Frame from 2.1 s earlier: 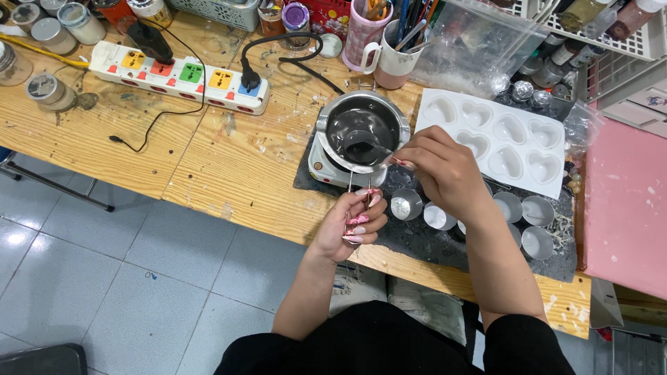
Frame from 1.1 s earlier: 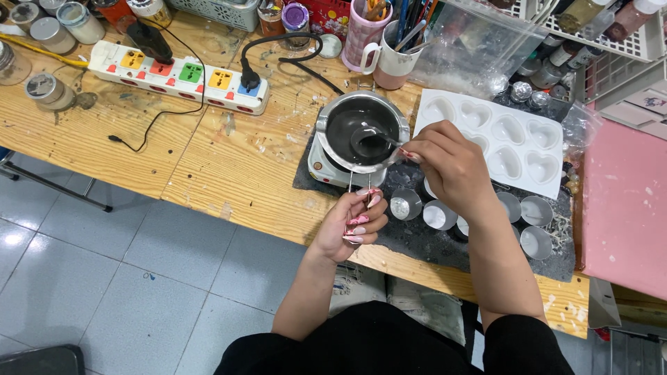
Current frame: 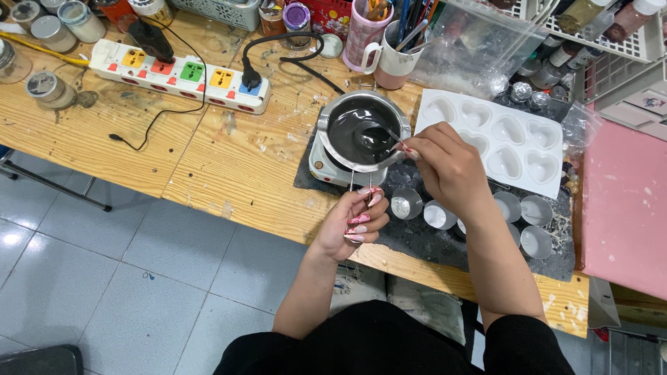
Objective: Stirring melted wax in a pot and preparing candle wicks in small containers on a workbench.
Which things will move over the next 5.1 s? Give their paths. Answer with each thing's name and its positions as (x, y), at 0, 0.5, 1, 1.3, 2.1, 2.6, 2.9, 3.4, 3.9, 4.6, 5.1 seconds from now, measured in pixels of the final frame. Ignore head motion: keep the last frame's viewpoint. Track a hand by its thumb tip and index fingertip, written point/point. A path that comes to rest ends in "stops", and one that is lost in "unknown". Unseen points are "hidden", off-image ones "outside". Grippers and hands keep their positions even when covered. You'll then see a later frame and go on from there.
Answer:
small metal ladle: (386, 138) (389, 137) (382, 144) (380, 137) (374, 146) (369, 131) (361, 139) (383, 137) (382, 135) (380, 137) (388, 136)
right hand: (410, 152)/(405, 146) (451, 118)/(431, 127) (414, 151)/(407, 150) (399, 158)/(398, 152) (397, 164)/(393, 158) (388, 157)/(385, 148) (383, 157)/(379, 151) (407, 150)/(403, 145) (428, 120)/(417, 130) (410, 140)/(405, 137) (454, 109)/(433, 121)

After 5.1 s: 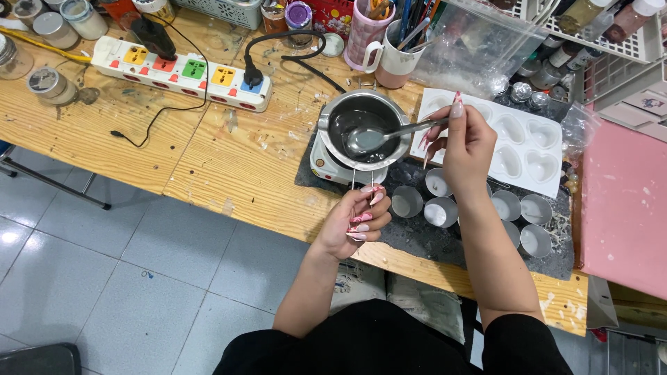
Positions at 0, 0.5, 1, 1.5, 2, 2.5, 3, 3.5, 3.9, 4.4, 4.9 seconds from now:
small metal ladle: (390, 134) (376, 145) (371, 129) (374, 149) (375, 131) (385, 145) (368, 144) (380, 130) (392, 139) (383, 119) (390, 131)
right hand: (455, 108)/(435, 119) (414, 143)/(409, 150) (390, 154)/(389, 145) (403, 156)/(398, 155) (394, 152)/(391, 144) (414, 155)/(405, 152) (400, 153)/(395, 148) (401, 148)/(397, 139) (413, 148)/(411, 144) (408, 139)/(408, 134) (446, 110)/(424, 120)

